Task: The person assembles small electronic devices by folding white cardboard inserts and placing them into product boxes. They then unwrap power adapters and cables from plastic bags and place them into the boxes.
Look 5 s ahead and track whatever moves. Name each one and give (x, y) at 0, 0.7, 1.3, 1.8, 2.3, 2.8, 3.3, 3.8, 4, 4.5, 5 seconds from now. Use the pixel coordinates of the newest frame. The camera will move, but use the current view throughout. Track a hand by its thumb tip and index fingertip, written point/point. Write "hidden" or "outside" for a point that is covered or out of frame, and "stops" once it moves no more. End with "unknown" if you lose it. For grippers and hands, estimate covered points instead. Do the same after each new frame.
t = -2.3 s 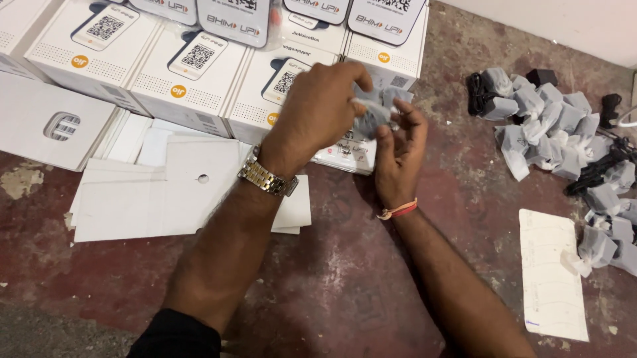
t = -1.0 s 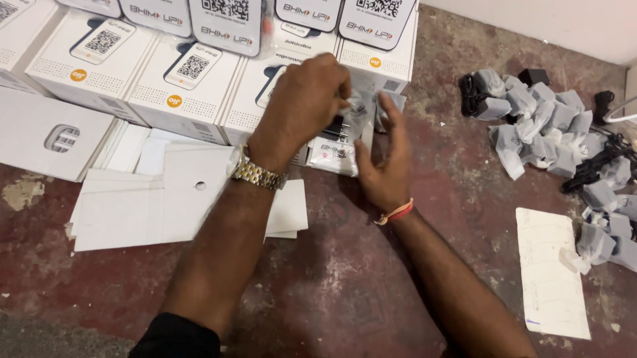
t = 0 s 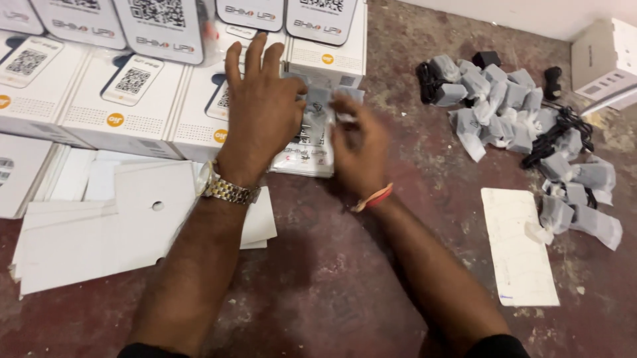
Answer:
plastic-wrapped adapter: (450, 94) (455, 88) (326, 99) (320, 95) (317, 99) hidden hidden hidden hidden (294, 98) (294, 98)
plastic-wrapped adapter: (466, 129) (466, 129) (466, 129) (466, 129) (466, 129) (459, 126) (453, 128) (327, 131) (307, 129) (299, 124) hidden
left hand: (304, 103)/(300, 92) (299, 94)/(296, 79) (312, 109)/(319, 87) (312, 112)/(313, 105) (319, 119)/(321, 98) (326, 110)/(326, 93) (319, 101)/(316, 87) (306, 135)/(309, 108) (292, 122)/(295, 111) (281, 113)/(283, 111) (290, 117)/(294, 111)
right hand: (339, 127)/(344, 95) (455, 90)/(459, 72) (336, 106)/(355, 68) (337, 132)/(345, 81) (346, 132)/(340, 93) (453, 137)/(490, 108) (444, 134)/(489, 105) (327, 149)/(361, 85) (298, 142)/(323, 82) (307, 139)/(321, 112) (308, 138)/(307, 123)

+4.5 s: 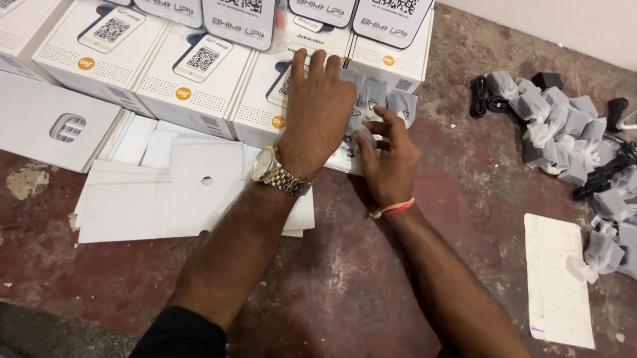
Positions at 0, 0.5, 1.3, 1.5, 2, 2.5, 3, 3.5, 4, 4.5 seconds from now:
plastic-wrapped adapter: hidden hidden (533, 104) (527, 102) (403, 149) (344, 154) stops
pile of wrapped adapters and cables: (582, 154) (582, 154) (582, 154) (582, 154) (582, 154) (582, 154) (582, 154) (582, 154) (580, 175) (571, 203)
coiled black USB cable: hidden hidden (501, 107) (501, 107) (501, 107) (501, 107) (501, 107) (501, 107) (484, 120) (462, 147)
left hand: (337, 104)/(339, 102) (346, 109)/(351, 103) (413, 134)/(415, 123) (416, 128)/(415, 119) (387, 113)/(383, 104) (323, 163)/(322, 162) (317, 156)/(318, 157) (478, 180)/(485, 153) (570, 108)/(568, 72) (548, 186)/(546, 155)
right hand: (359, 134)/(378, 108) (360, 133)/(362, 117) (520, 114)/(555, 90) (509, 117)/(548, 86) (408, 167)/(422, 133) (340, 176)/(362, 145) (339, 182)/(347, 150) (576, 181)/(615, 165) outside (593, 178)/(585, 153)

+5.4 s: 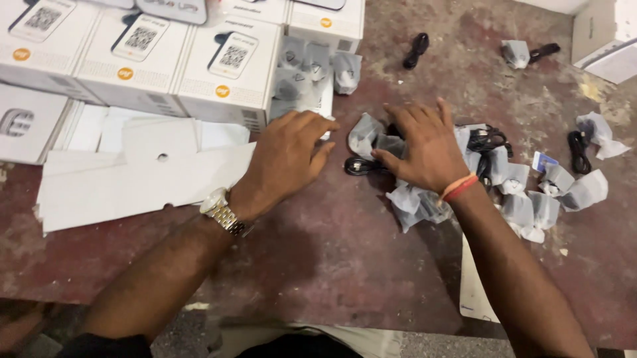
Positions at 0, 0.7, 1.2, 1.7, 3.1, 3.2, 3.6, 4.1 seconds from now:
plastic-wrapped adapter: (373, 139) (317, 98) (300, 113) (277, 108) (282, 93) stops
pile of wrapped adapters and cables: (478, 179) (469, 169) stops
left hand: (331, 146)/(336, 126) (296, 153)/(305, 131) (298, 154)/(307, 131) (296, 152)/(298, 123) (292, 151)/(296, 124) (291, 152)/(297, 129) (293, 152)/(298, 135) (295, 152)/(299, 137)
right hand: (376, 153)/(388, 104) (335, 121)/(332, 59) (329, 124)/(319, 95) (314, 120)/(301, 98) (331, 124)/(332, 95) (360, 131)/(360, 91) (396, 156)/(384, 126) (386, 159)/(378, 117)

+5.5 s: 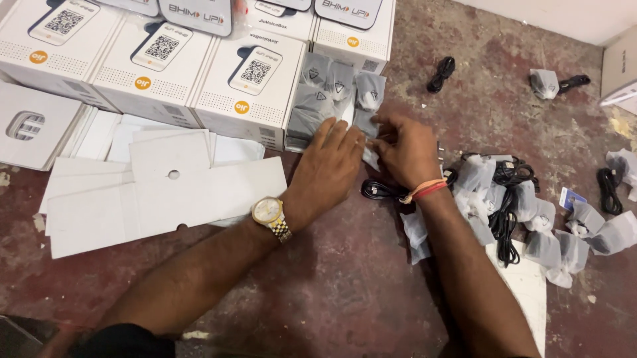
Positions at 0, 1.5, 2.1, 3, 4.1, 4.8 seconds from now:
plastic-wrapped adapter: (366, 129) (369, 147) (369, 147) (369, 147) hidden hidden
plastic-wrapped adapter: hidden hidden hidden (426, 173) (381, 169) (367, 163)
left hand: (356, 162)/(361, 135) (357, 164)/(363, 126) (346, 155)/(349, 113) (359, 155)/(367, 113) (362, 177)/(364, 155) (355, 168)/(357, 158)
right hand: (374, 144)/(376, 121) (367, 123)/(387, 109) (375, 138)/(379, 121) (413, 184)/(438, 146) (382, 177)/(389, 140) (380, 163)/(375, 134)

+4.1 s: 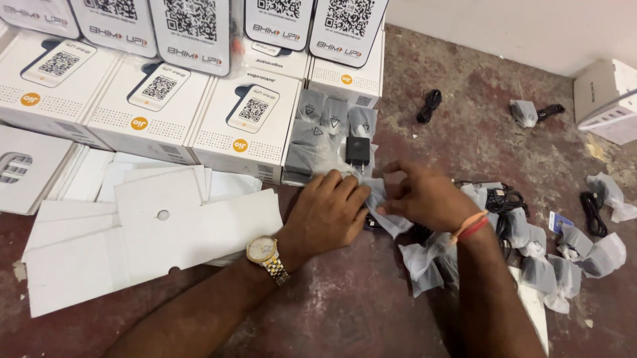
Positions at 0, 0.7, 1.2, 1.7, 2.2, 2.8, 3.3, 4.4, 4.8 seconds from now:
plastic-wrapped adapter: (380, 202) (366, 196) (364, 192) (363, 185) (366, 187) (364, 194) (362, 200) stops
plastic-wrapped adapter: hidden (472, 201) (467, 199) (464, 198) (454, 186) (363, 191) hidden hidden hidden
left hand: (361, 210)/(364, 188) (354, 200)/(356, 191) (363, 222)/(359, 205) (354, 202)/(360, 195) (357, 208)/(358, 196) (353, 198)/(357, 175) (352, 201)/(357, 178) (353, 201)/(361, 183) (354, 202)/(362, 184)
right hand: (381, 209)/(386, 171) (378, 194)/(372, 165) (443, 205)/(480, 175) (450, 212)/(468, 180) (450, 201)/(470, 174) (362, 194)/(371, 174) (363, 142)/(399, 116) (347, 149)/(388, 121) (343, 154)/(398, 112)

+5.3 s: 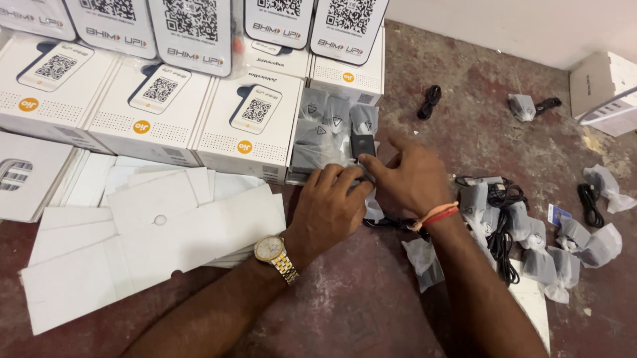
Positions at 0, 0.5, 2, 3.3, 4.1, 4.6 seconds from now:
left hand: (361, 202)/(369, 182) (370, 204)/(375, 188) (304, 119)/(295, 99) (311, 123)/(302, 116) (307, 123)/(316, 83) (312, 126)/(317, 98)
right hand: (362, 160)/(390, 147) (459, 192)/(474, 174) (341, 104)/(348, 71) (326, 121)/(326, 109) (328, 120)/(326, 101) (332, 135)/(324, 85)

